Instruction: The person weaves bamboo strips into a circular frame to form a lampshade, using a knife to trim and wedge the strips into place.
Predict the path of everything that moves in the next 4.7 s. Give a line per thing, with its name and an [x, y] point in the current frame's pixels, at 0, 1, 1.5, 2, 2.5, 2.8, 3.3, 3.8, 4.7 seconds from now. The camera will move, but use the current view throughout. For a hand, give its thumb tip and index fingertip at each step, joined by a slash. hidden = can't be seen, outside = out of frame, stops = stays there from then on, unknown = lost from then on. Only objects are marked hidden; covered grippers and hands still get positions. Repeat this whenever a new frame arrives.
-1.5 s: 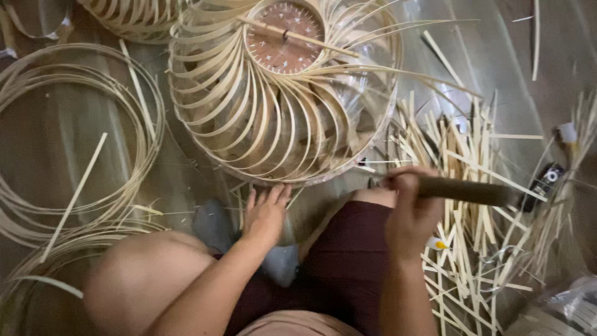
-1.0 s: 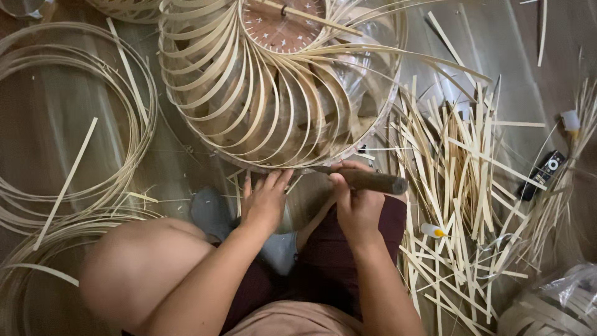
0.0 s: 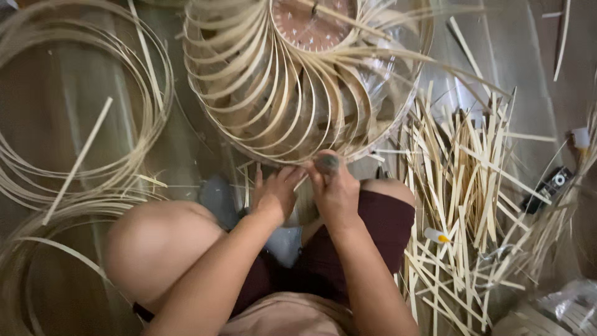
knife with long wooden handle: [324, 165] [349, 166] [362, 159] [363, 158] [373, 161] [377, 159] [391, 171] [412, 163] [388, 172]
unfinished bamboo lampshade on round mold: [306, 51] [361, 32] [361, 34] [361, 38] [350, 42] [358, 44] [362, 46] [362, 46] [312, 56]
left hand: [292, 194]/[305, 164] [358, 160]/[377, 161] [355, 150]/[372, 148] [354, 146]/[371, 145] [361, 154]/[376, 153] [365, 152]/[379, 148] [384, 167]/[396, 166] [338, 170]/[342, 154] [306, 190]/[323, 168]
right hand: [308, 164]/[321, 156] [376, 174]/[374, 168] [342, 162]/[349, 161] [339, 164]/[348, 160] [333, 168]/[340, 165] [339, 163]/[342, 162] [341, 175]/[352, 165] [405, 155]/[398, 151] [370, 166]/[376, 158]

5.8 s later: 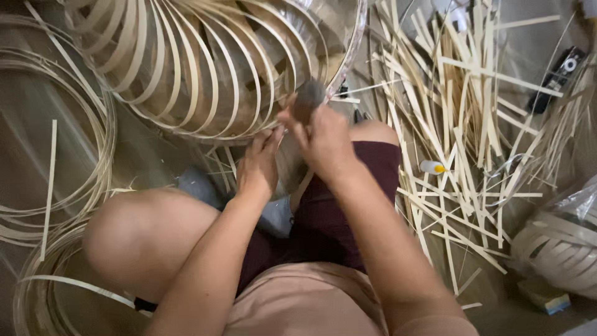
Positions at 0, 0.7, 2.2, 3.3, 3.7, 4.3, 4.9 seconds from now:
knife with long wooden handle: [303, 105] [329, 125] [285, 146] [286, 128] [286, 128] [299, 135] [307, 170]
unfinished bamboo lampshade on round mold: [219, 33] [218, 6] outside outside outside outside outside
left hand: [268, 154]/[283, 125] [269, 153]/[285, 127] [339, 151]/[350, 120] [295, 106]/[303, 92] [293, 107]/[300, 90] [311, 117]/[315, 105] [338, 153]/[340, 136]
right hand: [281, 116]/[289, 108] [304, 130]/[310, 119] [294, 126]/[286, 124] [317, 104]/[321, 100] [317, 107]/[322, 101] [315, 106]/[320, 105] [310, 149]/[320, 124]

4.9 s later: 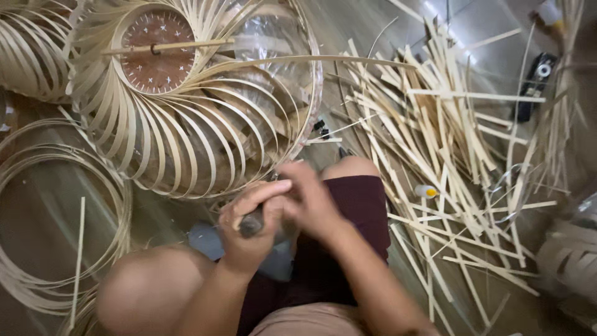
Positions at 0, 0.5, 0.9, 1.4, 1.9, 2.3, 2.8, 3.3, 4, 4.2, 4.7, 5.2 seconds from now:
knife with long wooden handle: [257, 211] [314, 139] [325, 146] [338, 133] [316, 186] [285, 210] [274, 200] [256, 211] [254, 197] [256, 196] [245, 170] [245, 195]
unfinished bamboo lampshade on round mold: [194, 82] [165, 78] [159, 100] [205, 92] [198, 93] [189, 92] [186, 92] [186, 96] [197, 95] [199, 96] [204, 96] [208, 93]
left hand: [281, 193]/[281, 179] [250, 202]/[249, 191] [241, 201]/[248, 191] [256, 204]/[261, 196] [204, 206]/[194, 198] [212, 204]/[196, 193] [217, 202]/[200, 193] [217, 204]/[197, 196] [215, 202]/[196, 195] [213, 203]/[194, 194] [215, 203]/[195, 195] [219, 203]/[201, 195]
right hand: [282, 191]/[284, 168] [297, 144]/[295, 135] [290, 157]/[294, 146] [333, 124]/[330, 115] [311, 180]/[306, 177] [264, 220]/[267, 204] [250, 207]/[255, 197] [235, 214]/[236, 203] [233, 203]/[235, 194] [234, 202]/[237, 194] [224, 184]/[231, 179] [220, 203]/[226, 198]

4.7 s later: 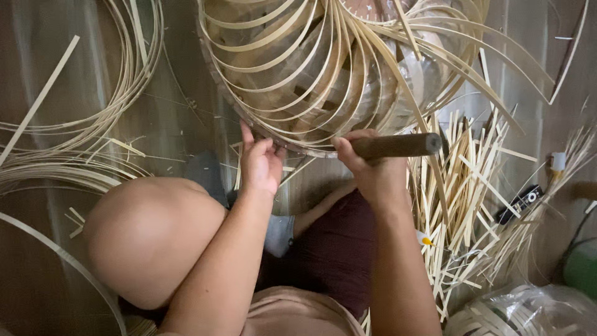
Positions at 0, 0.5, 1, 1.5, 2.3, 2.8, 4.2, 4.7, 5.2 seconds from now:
knife with long wooden handle: [373, 147] [346, 167] [328, 167] [334, 148] [345, 141] [352, 149] [417, 174] [405, 173] [399, 168]
unfinished bamboo lampshade on round mold: [338, 37] [339, 37] [339, 9] [339, 9] [343, 18] [350, 16] [378, 42] [371, 40] [363, 44]
left hand: [271, 143]/[245, 117] [272, 145]/[249, 121] [364, 187]/[383, 173] [358, 131]/[375, 125] [363, 123]/[377, 114] [367, 131]/[377, 121] [317, 126]/[317, 108] [311, 128]/[316, 113] [306, 134]/[308, 123]
right hand: [339, 143]/[344, 143] [314, 156]/[320, 155] [342, 165]/[342, 152] [367, 163]/[368, 153] [341, 153]/[344, 149] [334, 145]/[343, 145] [407, 162]/[402, 154] [389, 164]/[398, 156] [381, 160]/[391, 154]

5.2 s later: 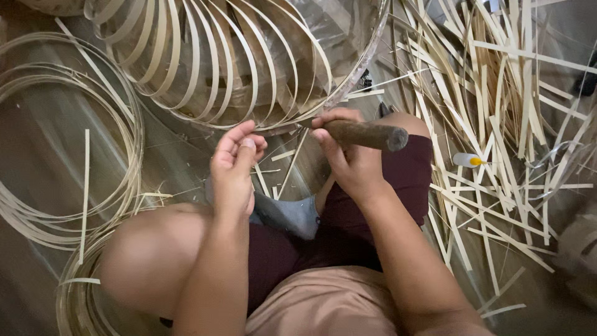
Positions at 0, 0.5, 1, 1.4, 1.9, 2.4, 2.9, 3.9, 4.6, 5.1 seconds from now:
knife with long wooden handle: [341, 132] [323, 113] [284, 136] [272, 178] [256, 174] [257, 151] [253, 149] [299, 173] [438, 84] [389, 92]
unfinished bamboo lampshade on round mold: [238, 28] [231, 34] outside outside outside outside outside outside outside outside
left hand: [251, 140]/[252, 126] [265, 145]/[262, 136] [263, 145]/[260, 127] [308, 183]/[337, 163] [278, 154]/[296, 151] [266, 135]/[286, 129] [257, 130]/[275, 123] [323, 158]/[346, 148] [254, 149]/[246, 136] [256, 135]/[261, 122]
right hand: [318, 134]/[325, 121] [298, 124]/[306, 115] [276, 138]/[283, 125] [347, 102]/[327, 100] [400, 40]/[411, 33] [339, 116]/[340, 104] [316, 110]/[320, 105] [318, 132]/[323, 119] [405, 86]/[397, 88] [389, 73]/[387, 66]

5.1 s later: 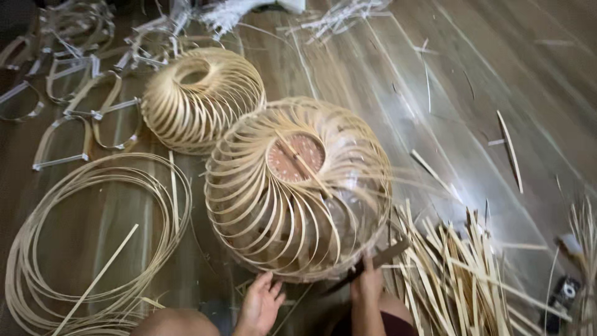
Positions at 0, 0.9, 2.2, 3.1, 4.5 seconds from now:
knife with long wooden handle: [368, 266] [351, 304] [326, 286] [318, 278] hidden
unfinished bamboo lampshade on round mold: [298, 189] [285, 181] [282, 190] [284, 197] [301, 204]
left hand: [266, 273]/[270, 265] [257, 270]/[237, 259] [259, 273]/[238, 266] [259, 273]/[238, 263] [296, 289]/[311, 265]
right hand: [369, 252]/[367, 248] [321, 301]/[329, 289] [300, 283]/[304, 276] [293, 279]/[298, 275] [324, 182]/[332, 166]

